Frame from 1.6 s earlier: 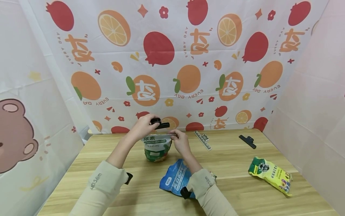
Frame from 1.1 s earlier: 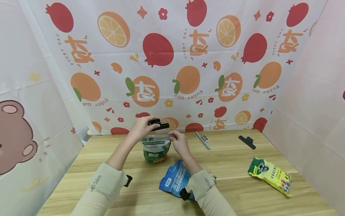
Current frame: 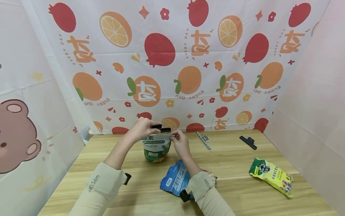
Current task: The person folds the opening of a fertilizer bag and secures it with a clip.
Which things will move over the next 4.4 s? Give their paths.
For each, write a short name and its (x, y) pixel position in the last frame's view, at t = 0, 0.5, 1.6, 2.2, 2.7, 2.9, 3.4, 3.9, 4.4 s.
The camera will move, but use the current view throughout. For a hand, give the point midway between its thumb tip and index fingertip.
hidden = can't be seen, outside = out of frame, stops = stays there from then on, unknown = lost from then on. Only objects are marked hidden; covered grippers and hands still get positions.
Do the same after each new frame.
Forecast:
left hand: (151, 129) (151, 131) (152, 131) (152, 132) (153, 133) (153, 134) (152, 135) (150, 134) (133, 131)

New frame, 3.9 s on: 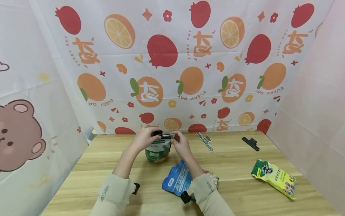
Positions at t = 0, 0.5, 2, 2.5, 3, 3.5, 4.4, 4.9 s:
black plastic bag clip: (160, 135) (158, 135) (152, 138) (143, 143) (137, 148) (135, 148) (136, 144) (136, 141)
green and white fertilizer bag: (158, 149) (157, 150) (151, 152) (143, 157) (137, 161) (135, 163) (136, 160) (136, 159)
left hand: (153, 134) (136, 130) (135, 148) (126, 153) (119, 156) (118, 159) stops
right hand: (161, 137) (160, 141) (151, 150) (142, 157) (136, 161) (136, 162) (136, 159) (134, 163)

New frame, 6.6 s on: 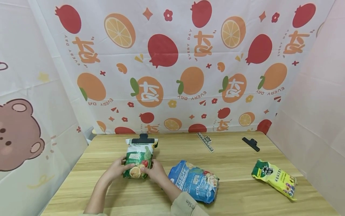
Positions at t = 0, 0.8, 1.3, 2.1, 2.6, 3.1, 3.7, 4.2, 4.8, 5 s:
left hand: (121, 162) (121, 161) (121, 161) (121, 160) (120, 157) (149, 166) (164, 198) (167, 200) (165, 188) (164, 182)
right hand: (136, 166) (136, 165) (135, 164) (136, 163) (139, 161) (158, 150) (184, 164) (187, 168) (188, 167) (191, 165)

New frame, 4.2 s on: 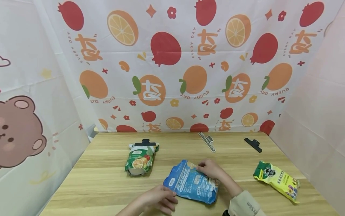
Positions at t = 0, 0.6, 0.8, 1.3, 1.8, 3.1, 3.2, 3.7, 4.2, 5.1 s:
blue fertilizer bag: (193, 181) (192, 180) (193, 178) (195, 175) (195, 175) (195, 165) (195, 164) (194, 160) stops
left hand: (168, 200) (166, 188) (165, 182) (168, 171) (168, 170) (170, 152) (170, 151) (169, 148) (168, 146) (169, 151)
right hand: (188, 168) (190, 167) (192, 165) (196, 164) (197, 164) (200, 153) stops

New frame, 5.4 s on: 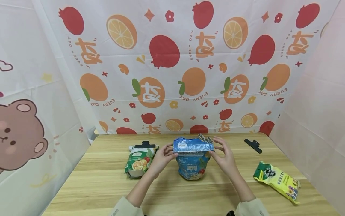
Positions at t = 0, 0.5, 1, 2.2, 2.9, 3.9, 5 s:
left hand: (167, 149) (173, 149) (175, 152) (182, 153) (182, 153) (174, 153) (171, 154)
right hand: (202, 147) (197, 153) (196, 152) (184, 153) (185, 152) (193, 153) (198, 151)

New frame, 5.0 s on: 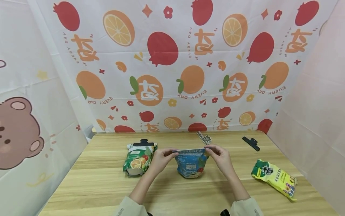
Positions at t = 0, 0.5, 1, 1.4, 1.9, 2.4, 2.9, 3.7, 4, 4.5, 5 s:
left hand: (170, 153) (178, 152) (180, 151) (178, 152) (169, 152) stops
right hand: (197, 149) (186, 151) (182, 151) (184, 151) (196, 150) (197, 150) (201, 141) (196, 139) (195, 144) (200, 147) (203, 149)

